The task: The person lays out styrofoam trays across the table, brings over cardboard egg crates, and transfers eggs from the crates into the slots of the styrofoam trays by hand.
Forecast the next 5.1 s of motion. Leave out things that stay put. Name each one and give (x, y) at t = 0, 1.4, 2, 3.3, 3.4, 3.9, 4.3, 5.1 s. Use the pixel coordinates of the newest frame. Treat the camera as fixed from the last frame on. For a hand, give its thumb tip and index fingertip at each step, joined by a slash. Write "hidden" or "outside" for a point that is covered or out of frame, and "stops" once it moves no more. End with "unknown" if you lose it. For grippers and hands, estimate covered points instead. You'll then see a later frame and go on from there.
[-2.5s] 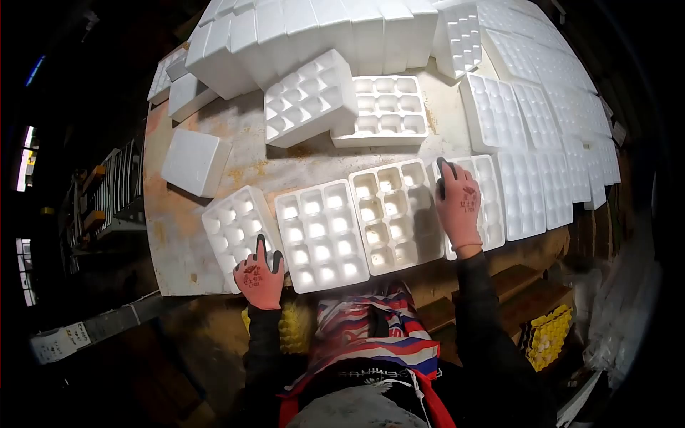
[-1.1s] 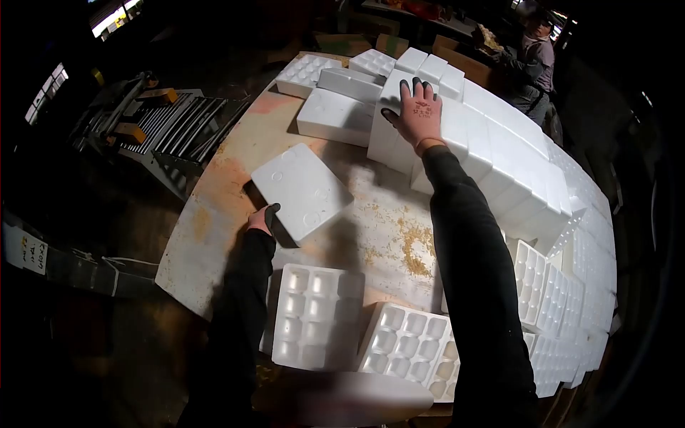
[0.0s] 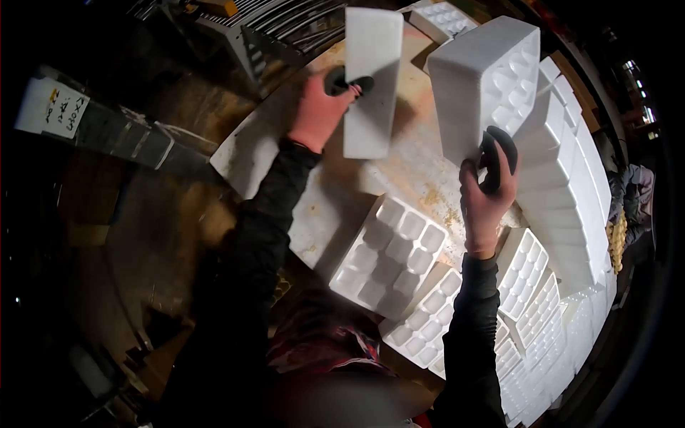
white styrofoam tray: (371, 82) (255, 153) stops
white styrofoam tray: (484, 91) (333, 201) stops
white styrofoam tray: hidden (409, 46) (316, 76) (328, 84) (328, 84) (328, 84) (328, 84) (314, 73)
white styrofoam tray: hidden (524, 135) (383, 113) (372, 111) (372, 111) (372, 111) (372, 111) hidden
white styrofoam tray: hidden hidden (528, 118) (396, 158) (393, 157) (359, 124) stops
white styrofoam tray: hidden hidden hidden (501, 182) (493, 190) (484, 207) (475, 204) (449, 192)
white styrofoam tray: (515, 273) (515, 273) (515, 273) (515, 273) (515, 273) (521, 285) (538, 289) (538, 289)
white styrofoam tray: hidden hidden hidden hidden hidden (575, 210) (563, 199) (569, 162)
left hand: (358, 87)/(351, 78) (407, 72)/(396, 51) (324, 111)/(312, 88) (415, 166)/(424, 144) (414, 164)/(424, 143) (484, 223)/(495, 206) (473, 207)/(483, 196) (348, 84)/(325, 63)
right hand: (474, 164)/(487, 135) (532, 94)/(557, 99) (400, 160)/(398, 136) (496, 249)/(506, 231) (489, 264)/(497, 248) (525, 271)/(537, 266) (532, 214)/(533, 211) (553, 227)/(555, 216)

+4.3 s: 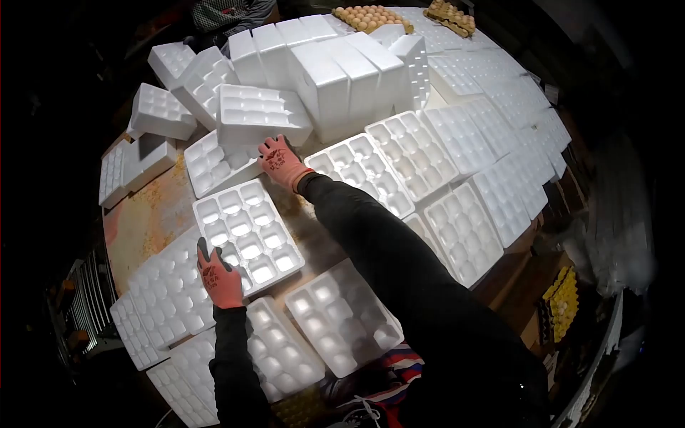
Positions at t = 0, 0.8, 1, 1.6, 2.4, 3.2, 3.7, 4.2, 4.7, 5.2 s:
white styrofoam tray: (246, 235) (229, 261) (229, 261) (229, 261) (229, 261) (229, 261) (229, 261) (229, 261) hidden hidden
white styrofoam tray: (262, 116) (193, 129) (134, 190) (102, 318) (103, 269) (111, 264) stops
white styrofoam tray: hidden hidden hidden (94, 205) (147, 193) (132, 228) (137, 225) stops
white styrofoam tray: hidden hidden hidden hidden (182, 134) (182, 134) (178, 141) (170, 185) (175, 199) (175, 199)
white styrofoam tray: hidden hidden hidden (217, 171) (217, 171) (244, 150) (242, 134) (209, 149) (229, 157) (219, 161)
white styrofoam tray: hidden hidden hidden hidden hidden (206, 92) (206, 92) (206, 92) (275, 104) (276, 118)
left hand: (224, 265)/(217, 250) (134, 318)/(120, 324) (142, 323)/(133, 333) (136, 356)/(107, 350) (123, 276)/(115, 275) (167, 189)/(152, 170) (185, 157)/(177, 152) (193, 175)/(186, 177) (231, 184)/(216, 175) (224, 184)/(207, 188)
right hand: (269, 166)/(268, 162) (251, 176)/(244, 164) (187, 223)/(182, 212) (122, 279)/(114, 282) (156, 220)/(152, 207) (275, 136)/(258, 125) (287, 133)/(277, 122) (222, 169)/(225, 165) (268, 120)/(295, 101) (280, 151)/(274, 147)

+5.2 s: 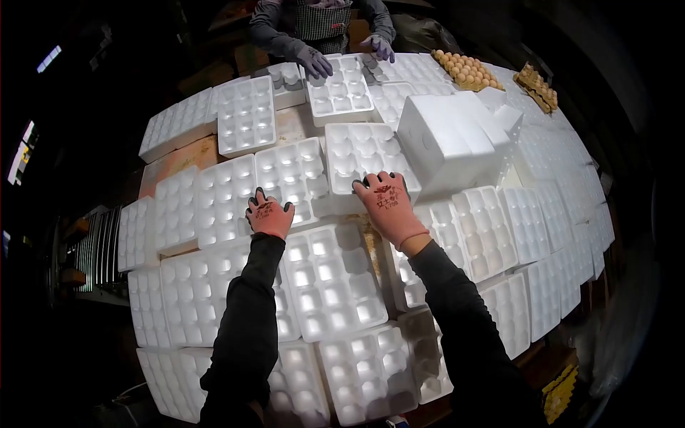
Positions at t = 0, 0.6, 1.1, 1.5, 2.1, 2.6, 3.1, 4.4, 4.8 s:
white styrofoam tray: (292, 180) (301, 181) (330, 186) hidden hidden hidden hidden hidden hidden
white styrofoam tray: (369, 158) (366, 166) (380, 166) (391, 166) (407, 166) (407, 166) (407, 166) hidden hidden
white styrofoam tray: hidden (502, 139) (506, 140) (596, 116) (557, 133) (547, 140) (529, 156) (522, 173) hidden
white styrofoam tray: (508, 134) (508, 134) (508, 134) (508, 134) (508, 134) (493, 143) (476, 152) (395, 179) (395, 179)
white styrofoam tray: (430, 144) (430, 144) (425, 150) (395, 177) (294, 243) (294, 243) (294, 243) (168, 193) (191, 180)
white styrofoam tray: (458, 137) (458, 137) (453, 146) (436, 146) (366, 244) (366, 244) (366, 244) (337, 232) (445, 152)
white styrofoam tray: (482, 134) (482, 134) (485, 143) (515, 109) hidden hidden hidden hidden (330, 253)
left hand: (289, 205)/(268, 202) (305, 196)/(288, 175) (436, 118)/(407, 134) (403, 200)/(395, 174) (512, 192)/(493, 167) (484, 153)/(473, 135) (472, 166)/(464, 149) (191, 217)/(169, 186) (335, 293)/(317, 263)
right hand: (369, 198)/(363, 192) (377, 203)/(372, 188) (510, 120)/(507, 141) (563, 158)/(554, 144) (567, 185)/(570, 174) (561, 183)/(561, 173) (541, 184)/(540, 168) (415, 294)/(412, 282) (485, 185)/(480, 176)

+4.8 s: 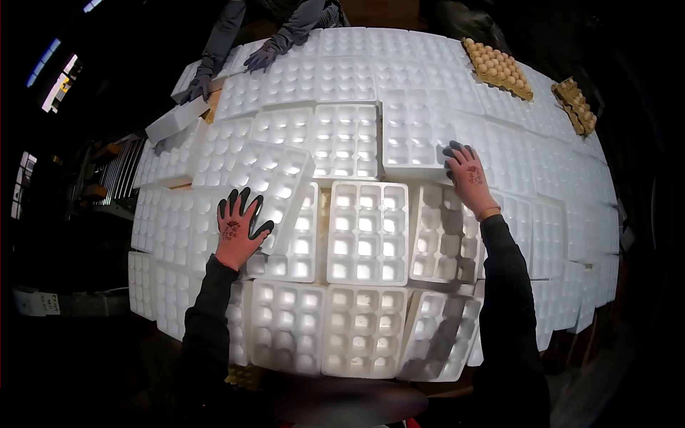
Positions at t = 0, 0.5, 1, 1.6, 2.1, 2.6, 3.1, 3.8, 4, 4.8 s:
white styrofoam tray: (417, 131) (402, 134) (374, 142) hidden hidden hidden hidden hidden hidden hidden
white styrofoam tray: (268, 193) (261, 193) (180, 104) hidden hidden hidden hidden hidden hidden hidden
left hand: (267, 228)/(258, 199) (264, 220)/(257, 197) (190, 110)/(183, 94) (143, 286)/(135, 284) (161, 278)/(147, 270) outside (309, 424)/(315, 420) (325, 423)/(324, 425) outside outside
right hand: (453, 173)/(447, 162) (437, 174)/(428, 162) (416, 205)/(402, 183) (438, 388)/(464, 382) (413, 383)/(417, 371) outside outside outside outside outside

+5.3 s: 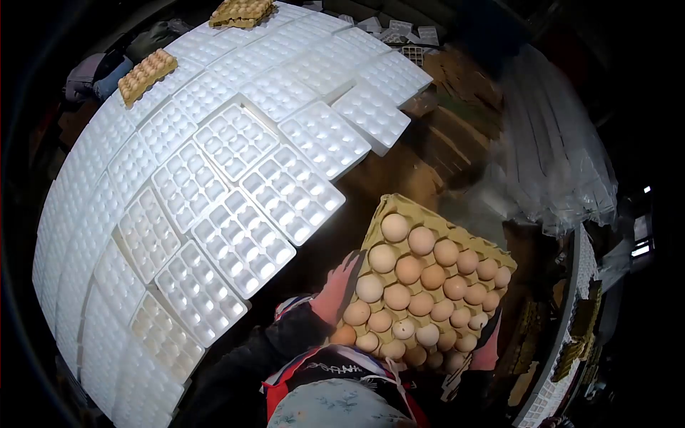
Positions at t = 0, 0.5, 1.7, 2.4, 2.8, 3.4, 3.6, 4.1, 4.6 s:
cardboard egg crate: (426, 289) (407, 98) (359, 81) stops
handful of brown eggs: hidden hidden (349, 80) (353, 66) (356, 57) (327, 64) (346, 22) stops
handful of brown eggs: hidden hidden (309, 114) (286, 100) (270, 90) (311, 83) (303, 72) (332, 30) (336, 18)
left hand: (368, 289)/(368, 257) (355, 96)/(361, 94) (324, 268)/(311, 291) (346, 25)/(332, 10) (282, 27)/(286, 29) (323, 45)/(318, 36) (327, 35)/(319, 31) (338, 20)/(336, 16) outside
right hand: (486, 315)/(485, 296) (451, 83)/(447, 68) (443, 64)/(443, 59) (365, 26)/(350, 22) (357, 21)/(343, 19) (340, 26)/(336, 26) outside (350, 14)/(345, 12) outside

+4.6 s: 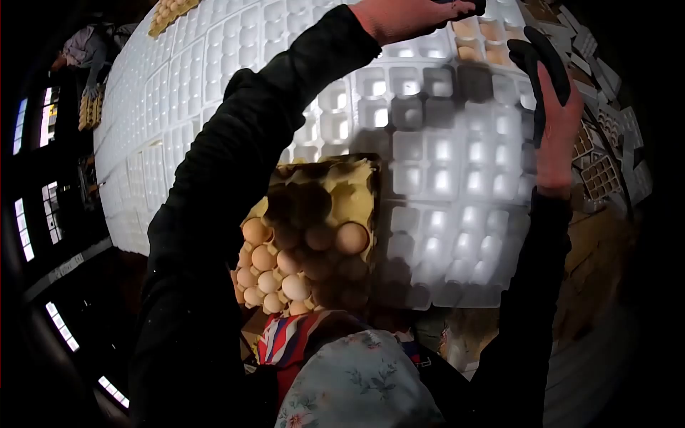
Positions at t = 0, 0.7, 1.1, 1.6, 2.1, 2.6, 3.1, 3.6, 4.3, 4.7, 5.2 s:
handful of brown eggs: (319, 235) (283, 242) (221, 228) (342, 132) (495, 11) (488, 10) (488, 10) (488, 10) (488, 10) (488, 10) hidden
handful of brown eggs: hidden (165, 225) (174, 231) (190, 216) outside outside outside outside outside outside hidden
handful of brown eggs: hidden hidden hidden (325, 293) (327, 289) (329, 285) (331, 281) (314, 338) (455, 270) (512, 124) (509, 139)
handful of brown eggs: hidden hidden (275, 240) (275, 240) (294, 240) (314, 240) (335, 240) (296, 235) (245, 216) (467, 111) hidden
left hand: (459, 21)/outside (167, 232)/(170, 216) (177, 253)/(176, 225) (157, 247)/(198, 201) outside outside (306, 280)/(320, 238) (251, 282)/(241, 261) (233, 287)/(224, 254) (464, 133)/(491, 112) (538, 118)/(560, 86)
right hand: (530, 64)/(524, 44) (271, 267)/(264, 236) (198, 266)/(202, 239) (371, 90)/(293, 113) (493, 6)/outside (566, 22)/(573, 6) (348, 270)/(340, 234) (325, 336)/(323, 285) (508, 239)/(455, 245) (509, 137)/(523, 117) (558, 156)/(562, 131)

